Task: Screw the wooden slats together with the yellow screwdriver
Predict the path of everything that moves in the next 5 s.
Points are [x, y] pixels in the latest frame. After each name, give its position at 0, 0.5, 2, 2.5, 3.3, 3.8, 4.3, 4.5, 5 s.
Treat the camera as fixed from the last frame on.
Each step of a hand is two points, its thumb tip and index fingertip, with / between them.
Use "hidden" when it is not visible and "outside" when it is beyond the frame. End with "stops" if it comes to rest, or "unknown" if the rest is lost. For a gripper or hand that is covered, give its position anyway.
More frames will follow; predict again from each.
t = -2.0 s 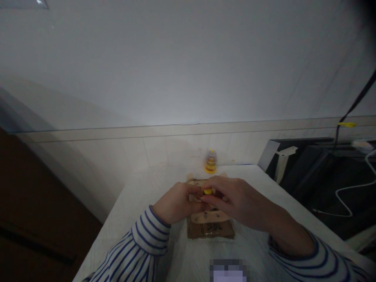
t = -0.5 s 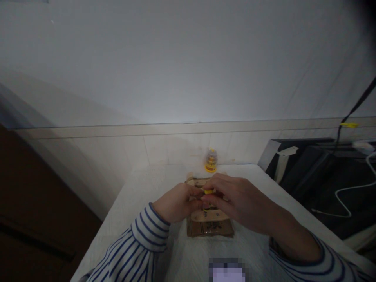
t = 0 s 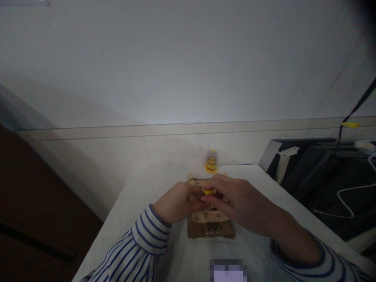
right hand: [206, 198]/[205, 196] [209, 198]/[198, 188] [205, 197]/[206, 196] [205, 196]/[204, 192] [210, 196]/[198, 191] [209, 195]/[202, 195] stops

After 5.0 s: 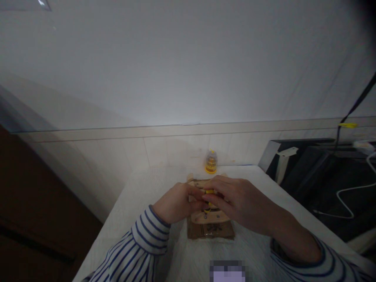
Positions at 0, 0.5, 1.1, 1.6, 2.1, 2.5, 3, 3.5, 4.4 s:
right hand: [207, 197]/[203, 194] [207, 198]/[199, 188] [209, 196]/[199, 195] [208, 197]/[203, 195] [206, 197]/[207, 197] [206, 196]/[207, 196] [209, 197]/[199, 186] [209, 196]/[200, 195] [208, 196]/[207, 196]

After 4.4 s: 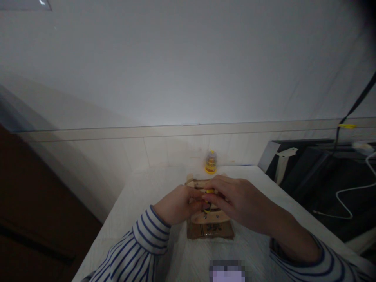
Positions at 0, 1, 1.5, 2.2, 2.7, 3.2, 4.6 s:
right hand: [208, 195]/[207, 195] [207, 195]/[198, 190] [205, 196]/[206, 193] [205, 197]/[198, 190] [208, 196]/[199, 196] [205, 196]/[205, 195] [209, 197]/[197, 194]

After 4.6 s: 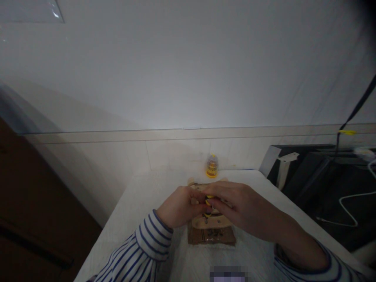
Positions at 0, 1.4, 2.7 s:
right hand: [211, 202]/[199, 199] [204, 199]/[201, 195] [206, 201]/[207, 200]

